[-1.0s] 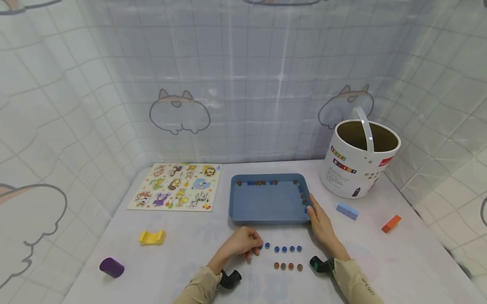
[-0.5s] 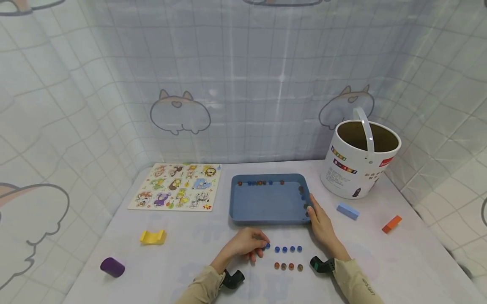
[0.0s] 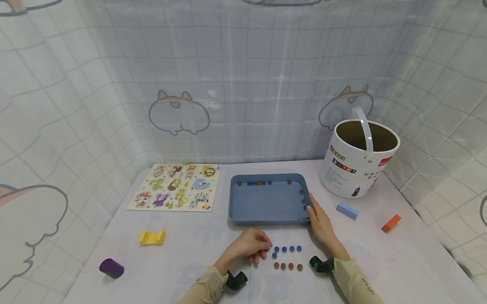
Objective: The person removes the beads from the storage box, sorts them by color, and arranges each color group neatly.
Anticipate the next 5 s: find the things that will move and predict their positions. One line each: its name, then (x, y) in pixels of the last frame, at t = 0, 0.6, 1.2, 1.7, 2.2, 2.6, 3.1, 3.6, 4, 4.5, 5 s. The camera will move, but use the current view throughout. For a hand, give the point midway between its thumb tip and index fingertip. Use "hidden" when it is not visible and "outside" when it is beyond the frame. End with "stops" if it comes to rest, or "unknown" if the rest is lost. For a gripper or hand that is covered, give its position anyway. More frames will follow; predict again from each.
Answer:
blue glass bead: hidden hidden hidden hidden hidden hidden hidden (293, 209) (266, 228) (259, 247) (259, 248)
left hand: (265, 250) (274, 262) (275, 264) (267, 252) (275, 214) (294, 214) (295, 221) (288, 210) (260, 229) (253, 250) (262, 224)

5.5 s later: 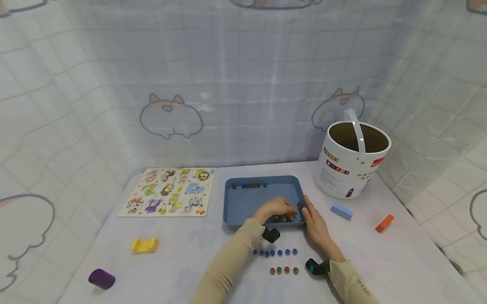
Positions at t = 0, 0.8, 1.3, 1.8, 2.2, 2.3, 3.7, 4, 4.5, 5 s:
brown glass bead: hidden hidden (269, 212) (264, 264) (265, 270) stops
brown glass bead: hidden hidden hidden hidden hidden hidden hidden (284, 210) (260, 234) (257, 268)
left hand: (291, 214) (292, 221) (263, 214) (257, 267) (261, 272) (264, 260) (294, 217) (278, 211) (255, 240) (252, 274)

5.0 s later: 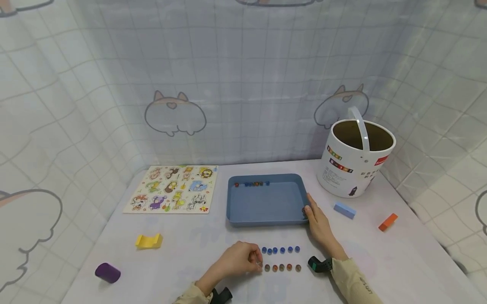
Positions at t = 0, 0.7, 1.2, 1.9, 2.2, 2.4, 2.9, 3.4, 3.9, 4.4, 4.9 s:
blue glass bead: hidden hidden hidden hidden hidden (295, 209) (271, 205) (249, 243) (251, 250) stops
left hand: (255, 271) (268, 233) (295, 211) (295, 219) (296, 220) (290, 209) (264, 208) (242, 246) (245, 253) (264, 213) (295, 212)

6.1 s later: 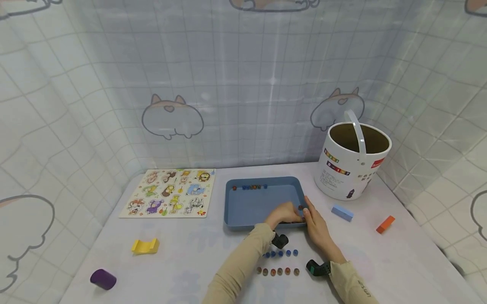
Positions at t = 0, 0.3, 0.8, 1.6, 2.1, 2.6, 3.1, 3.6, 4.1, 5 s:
brown glass bead: hidden hidden (275, 209) (251, 263) (252, 267) (253, 272) stops
left hand: (293, 223) (291, 225) (270, 211) (245, 268) (247, 271) (246, 277) (279, 211) (293, 221) (295, 223) (252, 230)

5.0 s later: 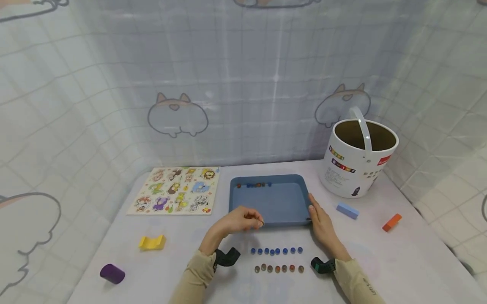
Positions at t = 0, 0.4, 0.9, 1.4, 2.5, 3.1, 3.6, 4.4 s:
brown glass bead: (263, 223) (247, 262) (250, 269) stops
brown glass bead: hidden hidden hidden hidden hidden (273, 209) (244, 239) (244, 268)
left hand: (256, 227) (240, 266) (243, 272) (267, 219) (301, 220) (267, 213) (238, 242) (238, 271)

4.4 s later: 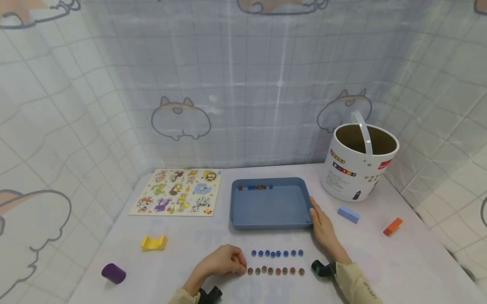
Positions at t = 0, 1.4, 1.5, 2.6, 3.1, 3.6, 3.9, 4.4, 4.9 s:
blue glass bead: (271, 187) (271, 187) (271, 187) hidden (257, 199) (245, 244) (248, 251) stops
left hand: (238, 273) (259, 181) (263, 182) (264, 197) (250, 195) (239, 247) (241, 255) (246, 238) (254, 186)

